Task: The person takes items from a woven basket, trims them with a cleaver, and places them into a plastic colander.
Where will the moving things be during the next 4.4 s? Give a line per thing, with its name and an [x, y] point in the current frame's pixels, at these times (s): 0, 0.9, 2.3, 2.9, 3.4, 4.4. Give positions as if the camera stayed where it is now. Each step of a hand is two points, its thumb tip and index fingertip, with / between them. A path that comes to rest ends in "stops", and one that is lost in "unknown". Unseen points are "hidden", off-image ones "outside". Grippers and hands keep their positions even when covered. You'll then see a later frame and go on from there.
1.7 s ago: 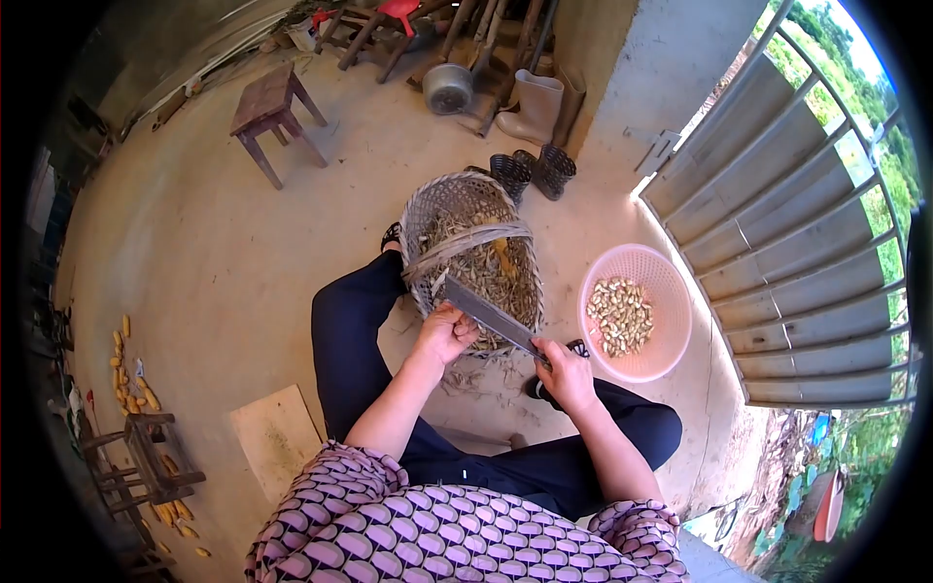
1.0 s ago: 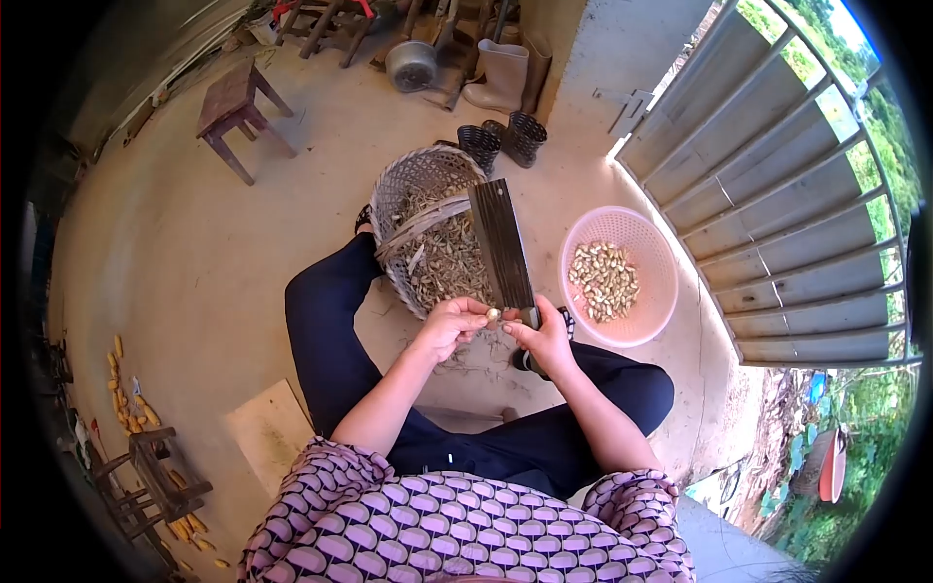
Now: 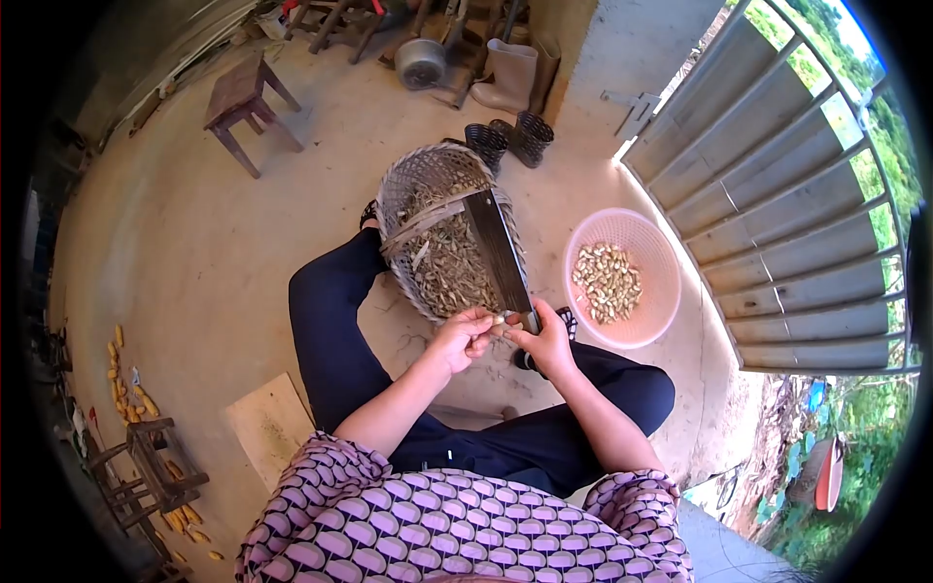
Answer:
metal cleaver: [503, 265] [524, 269] [520, 262] [510, 268] [524, 272] [457, 306]
left hand: [488, 319]/[490, 317] [494, 328]/[492, 311] [504, 317]/[491, 319] [490, 315]/[484, 317] [481, 319]/[480, 322] [447, 298]/[442, 295]
right hand: [508, 333]/[518, 302] [525, 322]/[532, 302] [520, 322]/[528, 298] [513, 329]/[522, 306] [517, 324]/[529, 302] [503, 348]/[505, 330]

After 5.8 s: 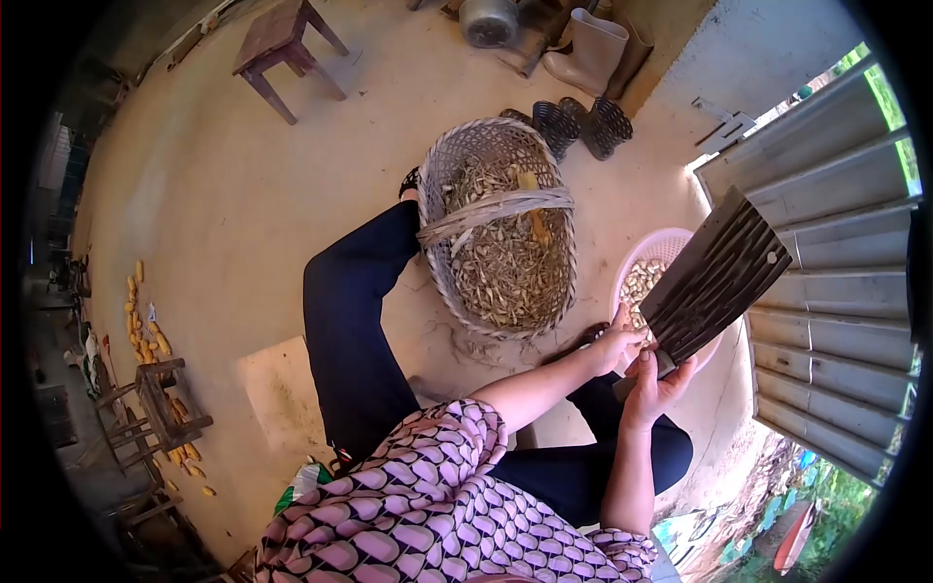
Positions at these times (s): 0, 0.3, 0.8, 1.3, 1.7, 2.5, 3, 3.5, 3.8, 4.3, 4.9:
metal cleaver: [700, 291] [673, 276] [647, 271] [633, 285] [597, 318] [519, 345] [501, 342] [476, 369] [479, 367] [535, 343] [531, 347]
small pale bulb: hidden hidden hidden hidden [497, 307] [481, 342] [482, 323] [478, 327] [476, 329] stops
left hand: [642, 331]/[630, 301] [531, 287]/[538, 281] [496, 295]/[481, 290] [493, 275]/[492, 272] [506, 316]/[503, 309] [482, 358]/[485, 342] [480, 330]/[491, 326] [466, 312]/[477, 313] [454, 316]/[466, 322] [470, 338]/[474, 335] [469, 329]/[472, 321]
right hand: [647, 350]/[670, 345] [643, 326]/[660, 320] [624, 322]/[638, 314] [611, 343]/[626, 327] [587, 375]/[596, 361] [529, 408]/[533, 387] [531, 403]/[541, 382] [523, 414]/[516, 394] [526, 414]/[520, 395] [561, 388]/[565, 379] [535, 398]/[546, 377]

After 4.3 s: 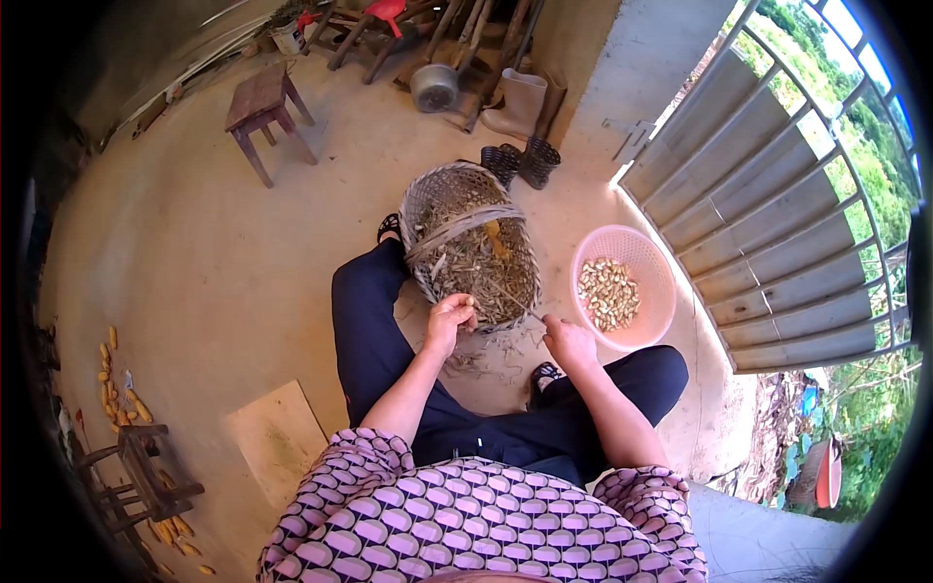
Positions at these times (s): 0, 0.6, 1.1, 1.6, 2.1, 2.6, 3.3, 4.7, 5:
metal cleaver: [520, 305] [519, 304] [481, 318] [511, 309] [537, 290] [542, 281] [543, 285] [625, 247] [619, 250]
small pale bulb: [471, 302] [466, 310] [463, 308] [458, 305] [502, 318] [531, 329] [534, 324] hidden hidden
left hand: [471, 305]/[473, 304] [465, 309]/[466, 303] [452, 303]/[453, 303] [452, 304]/[450, 306] [500, 319]/[502, 315] [531, 322]/[525, 326] [525, 325]/[520, 325] [491, 306]/[491, 306] [470, 309]/[477, 313]
right hand: [550, 336]/[552, 328] [532, 344]/[536, 328] [526, 351]/[521, 333] [542, 339]/[538, 326] [537, 331]/[541, 311] [531, 335]/[542, 314] [539, 329]/[543, 312] [621, 272]/[626, 268] [617, 274]/[623, 268]

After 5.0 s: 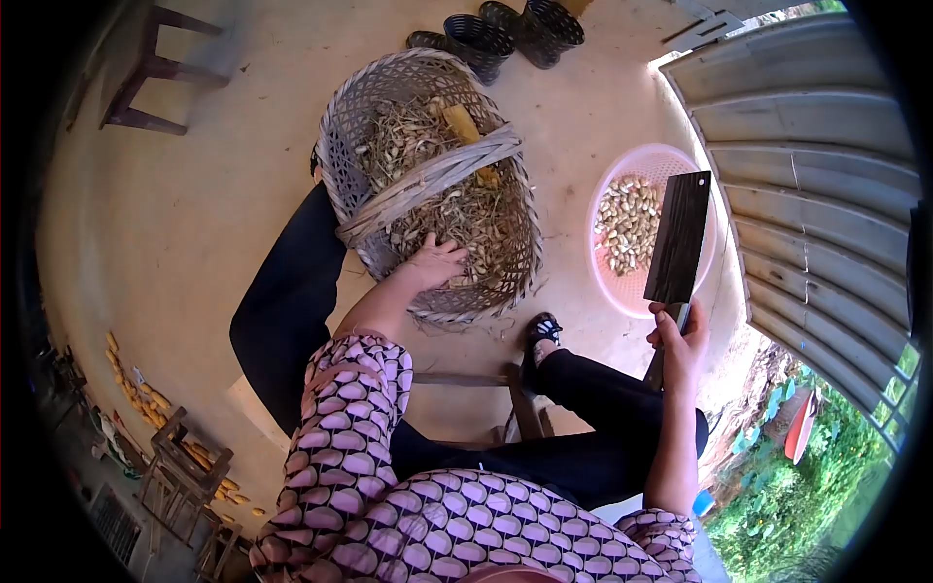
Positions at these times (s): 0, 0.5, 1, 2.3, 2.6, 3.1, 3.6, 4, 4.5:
metal cleaver: [675, 262] [676, 265] [653, 302] [532, 372] [457, 414] [454, 401] [533, 335] [520, 350] [464, 390]
small pale bulb: hidden hidden [461, 281] [463, 320] [452, 328] [432, 343] [409, 361] [430, 351] [463, 354]
left hand: [443, 275]/[454, 275] [442, 219]/[441, 208] [450, 279]/[464, 258] [454, 316]/[454, 311] [424, 327]/[435, 337] [415, 329]/[425, 336] [391, 358]/[397, 351] [413, 345]/[423, 338] [429, 325]/[419, 324]
right hand: [663, 311]/[673, 293] [661, 320]/[669, 302] [634, 353]/[645, 329] [576, 424]/[578, 401] [532, 450]/[518, 442] [527, 440]/[511, 429] [553, 394]/[560, 367] [536, 411]/[541, 381] [523, 434]/[519, 417]

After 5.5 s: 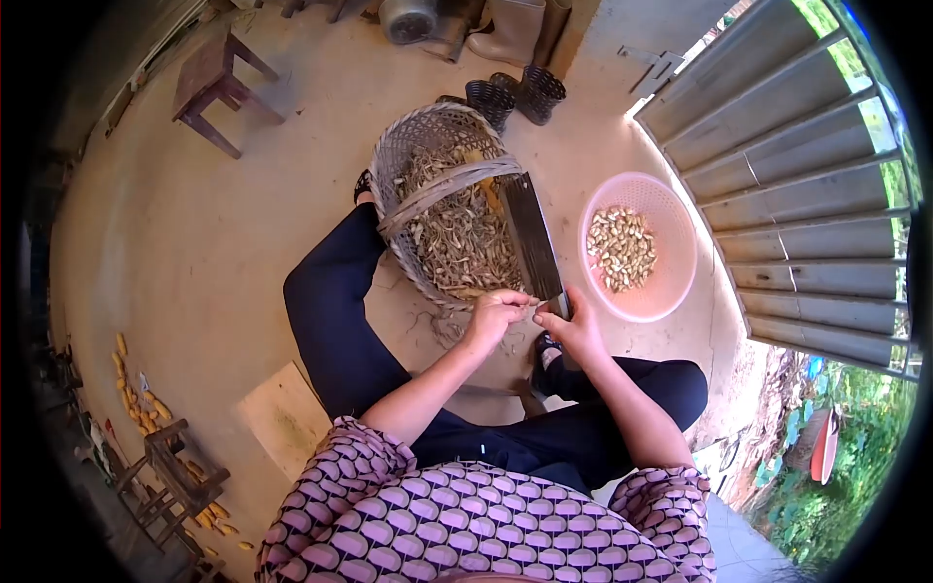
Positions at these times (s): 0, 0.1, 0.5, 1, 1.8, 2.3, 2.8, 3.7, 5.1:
metal cleaver: [538, 255] [538, 259] [541, 260] [552, 249] [522, 272] [479, 309] [551, 263] [513, 281] [511, 282]
small pale bulb: hidden hidden hidden hidden [478, 267] [464, 272] [447, 278] [458, 297] [465, 282]
left hand: [527, 313]/[532, 302] [540, 323]/[548, 308] [471, 268]/[482, 257] [494, 286]/[494, 280] [471, 266]/[470, 262] [450, 266]/[459, 264] [442, 279]/[443, 265] [454, 283]/[468, 279] [457, 275]/[460, 284]
right hand: [538, 317]/[547, 292] [539, 315]/[546, 294] [547, 320]/[553, 293] [558, 305]/[565, 280] [548, 334]/[556, 303] [547, 358]/[535, 334] [572, 318]/[578, 297] [542, 339]/[546, 311] [555, 327]/[550, 308]

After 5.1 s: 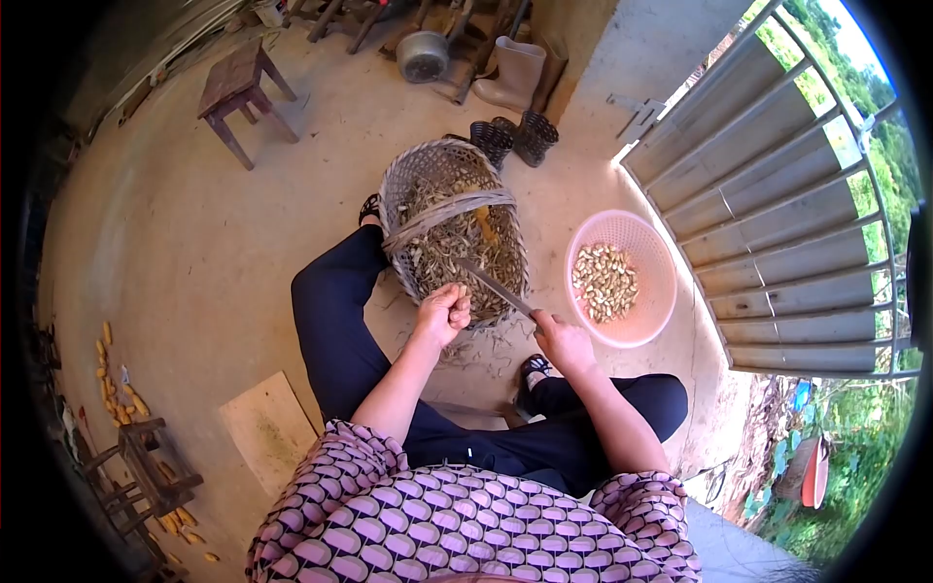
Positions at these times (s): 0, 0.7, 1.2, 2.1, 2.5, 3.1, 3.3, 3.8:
metal cleaver: [503, 293] [521, 265] [516, 267] [510, 273] [515, 266] [510, 271] [490, 289] [469, 323]
left hand: [456, 284]/[458, 291] [465, 272]/[466, 263] [464, 299]/[462, 298] [466, 302]/[464, 303] [467, 323]/[465, 310] [474, 273]/[479, 271] [470, 293]/[471, 283] [429, 291]/[434, 291]
right hand: [542, 335]/[538, 317] [541, 320]/[545, 301] [539, 309]/[541, 290] [536, 316]/[539, 294] [539, 313]/[542, 294] [537, 323]/[540, 301] [535, 340]/[534, 315] [529, 361]/[517, 338]

